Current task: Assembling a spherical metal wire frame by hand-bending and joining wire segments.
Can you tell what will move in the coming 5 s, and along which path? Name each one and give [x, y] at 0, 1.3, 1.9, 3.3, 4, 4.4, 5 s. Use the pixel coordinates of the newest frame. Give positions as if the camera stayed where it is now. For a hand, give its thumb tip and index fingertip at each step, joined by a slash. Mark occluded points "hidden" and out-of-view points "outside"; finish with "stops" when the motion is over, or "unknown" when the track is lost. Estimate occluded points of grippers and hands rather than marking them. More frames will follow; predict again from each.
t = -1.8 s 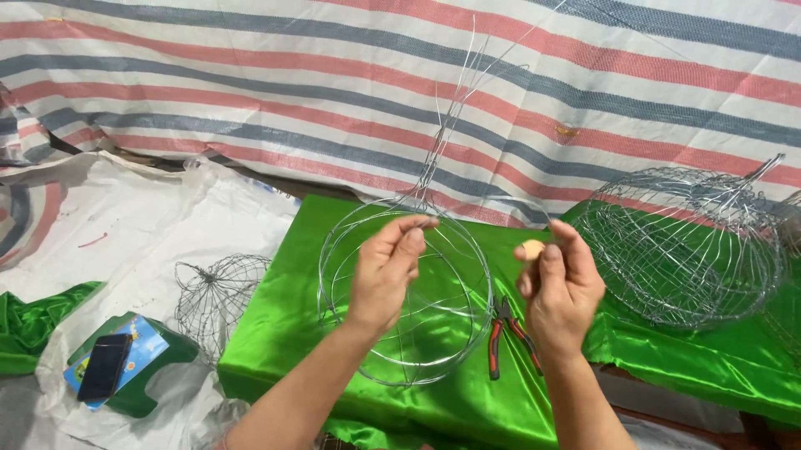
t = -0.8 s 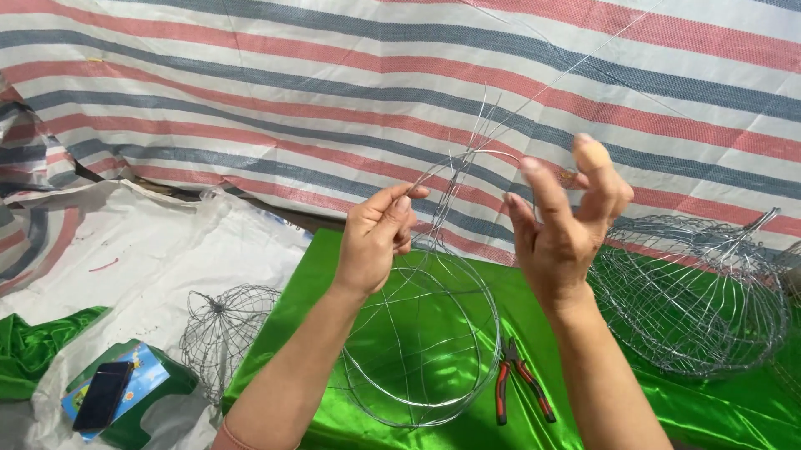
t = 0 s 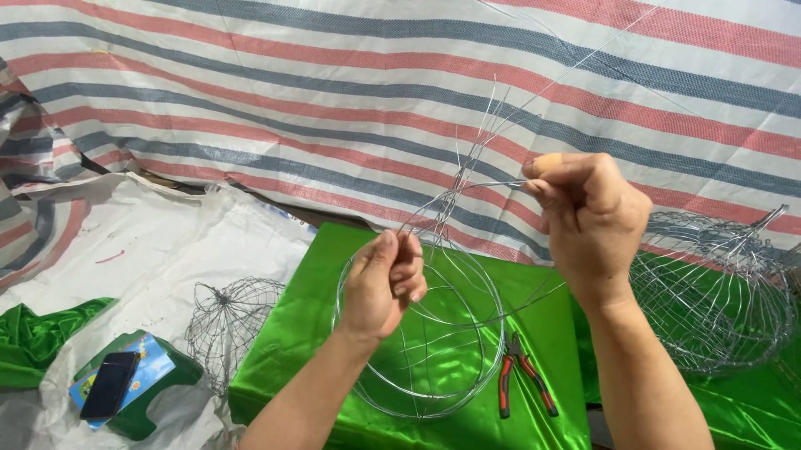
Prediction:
loose silver wire loop: [488, 254] [495, 289] [460, 234] [503, 261] [482, 282] [489, 288] [477, 276]
left hand: [389, 234]/[417, 255] [434, 246]/[462, 239] [381, 225]/[399, 233] [408, 271]/[426, 278] [398, 300]/[418, 309] [409, 319]/[430, 321] [402, 273]/[417, 281]
right hand: [533, 171]/[553, 187] [515, 220]/[507, 225] [633, 298]/[657, 273] [510, 343]/[506, 334] [559, 298]/[575, 265] [548, 281]/[566, 256] [546, 281]/[547, 256]

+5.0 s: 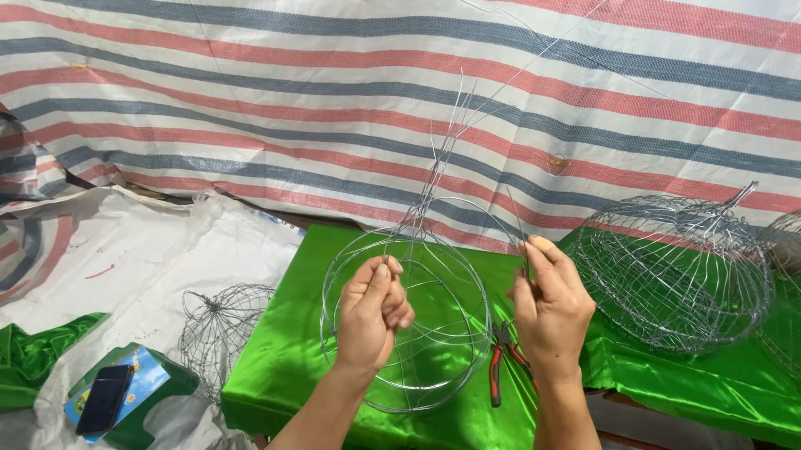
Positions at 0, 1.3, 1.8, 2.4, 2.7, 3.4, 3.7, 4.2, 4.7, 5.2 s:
loose silver wire loop: [457, 267] [465, 255] [455, 264] [445, 270] [444, 274] [429, 266] [428, 267] [433, 273] [420, 266] [419, 289]
left hand: [384, 269]/[399, 275] [389, 261]/[405, 269] [377, 259]/[394, 246] [376, 267]/[391, 264] [374, 279]/[395, 283] [359, 282]/[382, 291] [356, 280]/[378, 290] [363, 284]/[383, 296] [339, 277]/[356, 283] [358, 285]/[373, 297]
right hand: [525, 269]/[524, 244] [566, 278]/[557, 257] [530, 291]/[521, 279] [511, 308]/[505, 299] [514, 312]/[503, 295] [478, 319]/[470, 303] [490, 312]/[479, 297] [528, 296]/[514, 310] [539, 304]/[524, 319] [490, 295]/[487, 263]

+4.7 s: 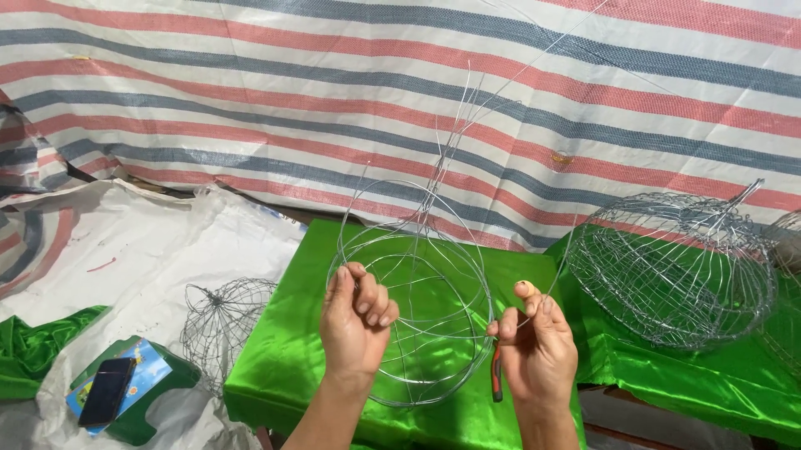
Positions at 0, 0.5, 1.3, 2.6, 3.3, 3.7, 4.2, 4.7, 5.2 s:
loose silver wire loop: [425, 260] [424, 283] [425, 298] [448, 335] [445, 334] [462, 331] [464, 343] [457, 347] [461, 356]
left hand: [344, 270]/[361, 277] [363, 279]/[378, 291] [363, 282]/[381, 293] [390, 307]/[408, 320] [387, 304]/[405, 318] [401, 304]/[418, 320] [420, 313]/[437, 298] [446, 305]/[460, 291] [435, 316]/[452, 326]
right hand: [545, 300]/[530, 314] [495, 291]/[492, 259] [496, 332]/[493, 311] [528, 321]/[511, 317] [509, 308]/[498, 287] [506, 292]/[512, 262] [526, 283]/[523, 296] [497, 291]/[494, 298] [509, 293]/[499, 299]

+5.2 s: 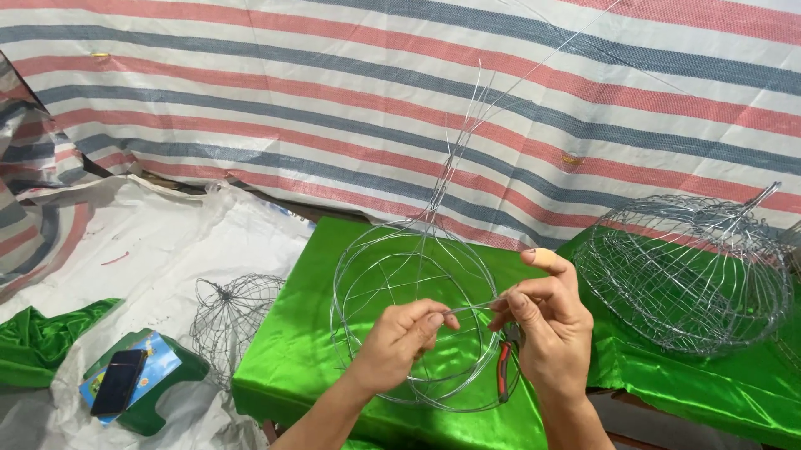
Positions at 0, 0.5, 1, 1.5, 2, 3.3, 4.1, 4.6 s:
loose silver wire loop: [466, 357] [466, 347] [459, 351] [459, 367] [465, 372] [456, 310] [447, 312] [456, 325]
left hand: [440, 317]/[457, 328] [419, 296]/[434, 314] [426, 310]/[439, 322] [425, 308]/[437, 327] [446, 314]/[455, 333] [383, 296]/[399, 305] [375, 286]/[390, 292] [387, 309]/[399, 304]
right hand: [515, 295]/[505, 301] [492, 271]/[484, 261] [485, 321]/[483, 323] [506, 315]/[499, 338] [480, 318]/[471, 329] [538, 290]/[531, 282] [531, 339]/[523, 336] [506, 299]/[525, 247]

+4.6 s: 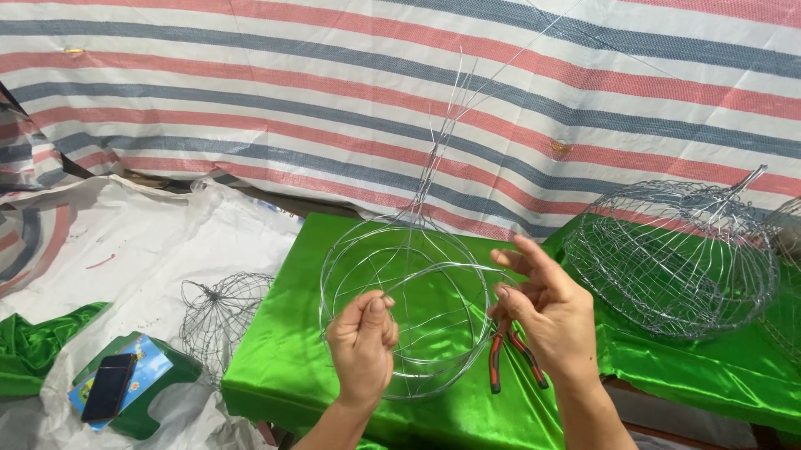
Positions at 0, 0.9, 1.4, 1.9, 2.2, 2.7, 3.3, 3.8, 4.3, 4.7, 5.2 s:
loose silver wire loop: [448, 319] [446, 309] [450, 310] [453, 322] [454, 285] [472, 292] [467, 326] [470, 331] [458, 324] [441, 303] [460, 324]
left hand: [378, 305]/[391, 299] [377, 274]/[392, 281] [385, 273]/[399, 280] [446, 291]/[460, 283] [434, 246]/[449, 256] [412, 267]/[432, 269] [394, 284]/[414, 286] [389, 297]/[410, 288] [379, 304]/[404, 317] [361, 295]/[385, 308] [382, 299]/[407, 315]
right hand: [498, 291]/[516, 238] [533, 288]/[491, 295] [526, 291]/[517, 301] [468, 265]/[463, 276] [467, 248]/[458, 231] [552, 284]/[524, 278] [558, 311]/[522, 311] [551, 315]/[537, 328] [538, 318]/[515, 343] [534, 331]/[522, 308] [539, 321]/[514, 313]

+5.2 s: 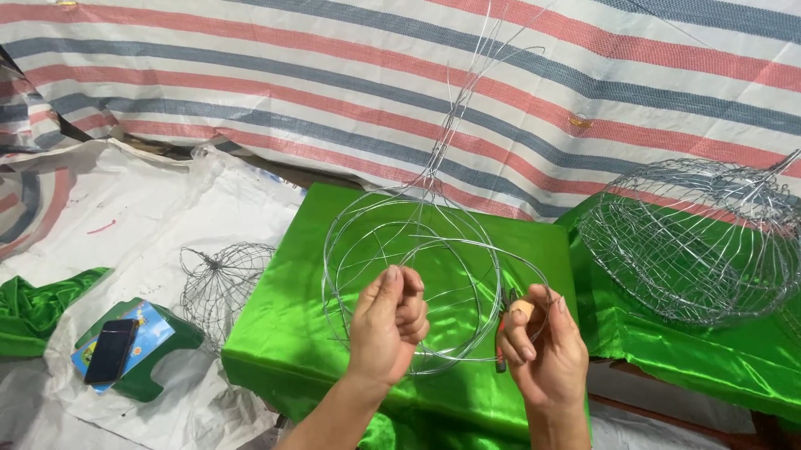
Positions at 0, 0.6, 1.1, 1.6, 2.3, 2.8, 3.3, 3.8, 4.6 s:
loose silver wire loop: [473, 300] [484, 304] [483, 328] [475, 327] [469, 326] [463, 330] [460, 306] [461, 331] [454, 347]
left hand: [391, 271]/[418, 289] [401, 277]/[427, 282] [411, 284]/[430, 290] [396, 282]/[419, 295] [386, 275]/[403, 297] [394, 277]/[410, 294] [379, 284]/[401, 298] [408, 277]/[434, 282] [429, 297]/[441, 323]
right hand: [558, 300]/[531, 291] [581, 314]/[540, 313] [572, 323]/[544, 336] [559, 319]/[533, 334] [547, 324]/[531, 362] [539, 328]/[519, 360] [543, 317]/[525, 331] [529, 329]/[513, 335] [514, 330]/[498, 347]

